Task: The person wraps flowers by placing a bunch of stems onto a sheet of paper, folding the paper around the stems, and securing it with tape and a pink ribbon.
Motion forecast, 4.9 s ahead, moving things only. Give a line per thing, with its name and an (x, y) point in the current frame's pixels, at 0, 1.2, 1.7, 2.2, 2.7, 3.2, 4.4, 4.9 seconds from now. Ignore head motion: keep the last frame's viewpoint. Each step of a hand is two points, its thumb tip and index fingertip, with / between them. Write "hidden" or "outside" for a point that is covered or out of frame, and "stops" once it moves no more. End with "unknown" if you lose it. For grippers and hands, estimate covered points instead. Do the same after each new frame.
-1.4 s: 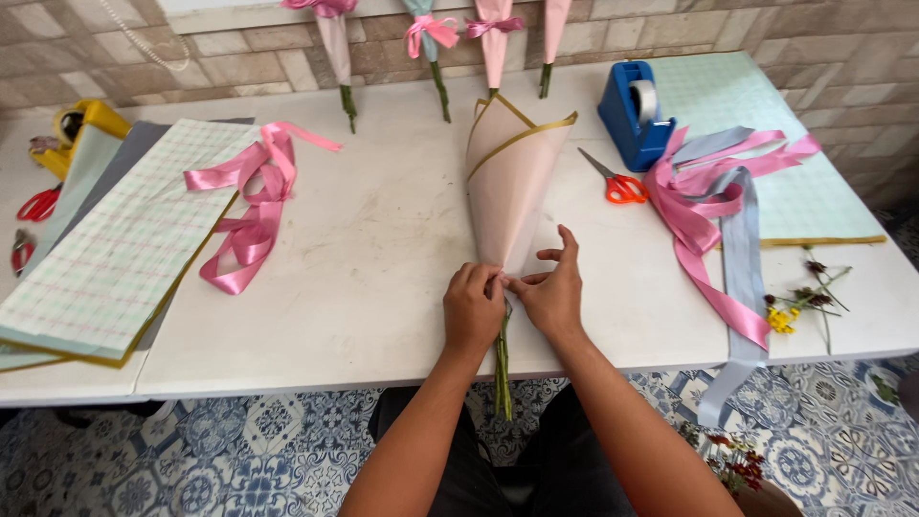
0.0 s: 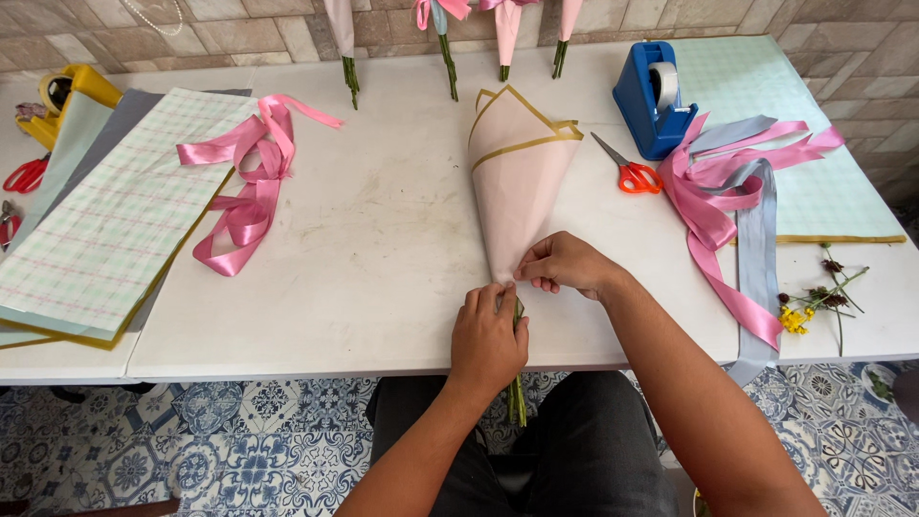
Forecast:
long pink satin ribbon: (704, 238) (704, 238) (704, 238) (704, 238) (704, 238) (715, 231) (716, 244) (762, 150)
left hand: (524, 320)/(512, 288) (524, 324)/(512, 293) (523, 322)/(514, 283) (512, 288)/(503, 272) (582, 278)/(589, 265) (702, 244)/(710, 219) (695, 228)/(693, 226) (766, 75)/(780, 69)
right hand: (515, 276)/(521, 278) (522, 286)/(523, 282) (527, 285)/(538, 283) (525, 282)/(532, 284) (589, 271)/(579, 264) (732, 213)/(732, 211) (743, 212)/(728, 191) (752, 184)/(748, 184)

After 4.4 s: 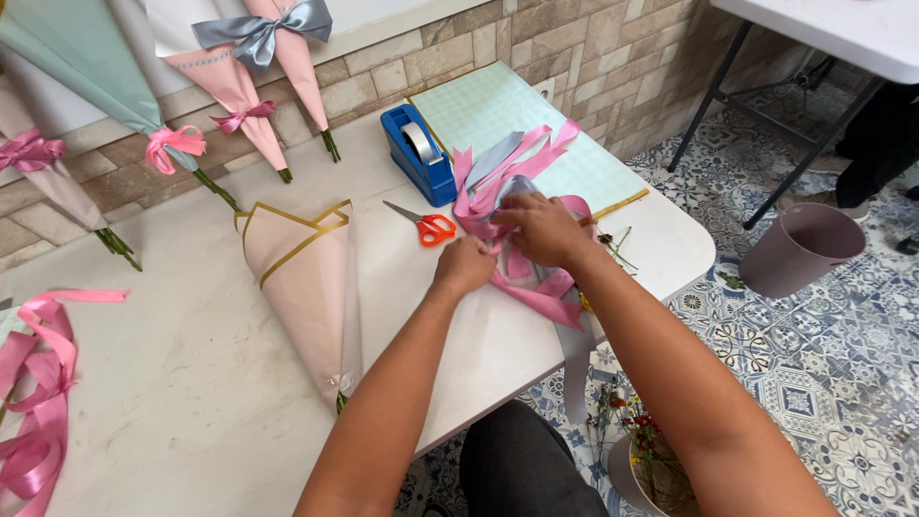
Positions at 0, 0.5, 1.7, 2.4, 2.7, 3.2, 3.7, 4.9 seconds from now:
bouquet wrapped in pale pink gold-edged paper: (313, 309) (313, 309) (313, 309) (313, 309) (313, 309) (313, 309) (297, 330) (289, 328)
long pink satin ribbon: (510, 266) (483, 190) (463, 239) (410, 280) (381, 368) (424, 416) (475, 365) (497, 354)
left hand: (488, 260)/(489, 256) (420, 155)/(425, 147) (448, 211)/(446, 193) (258, 320)/(240, 335) (331, 347)/(316, 354) (300, 404)/(304, 406) (343, 412)/(325, 445) (354, 451)/(372, 453)
right hand: (510, 235)/(493, 222) (510, 207)/(510, 206) (432, 230)/(441, 236) (507, 236)/(516, 241) (340, 353)/(340, 344) (339, 406)/(308, 343) (431, 296)/(440, 293) (286, 377)/(316, 386)

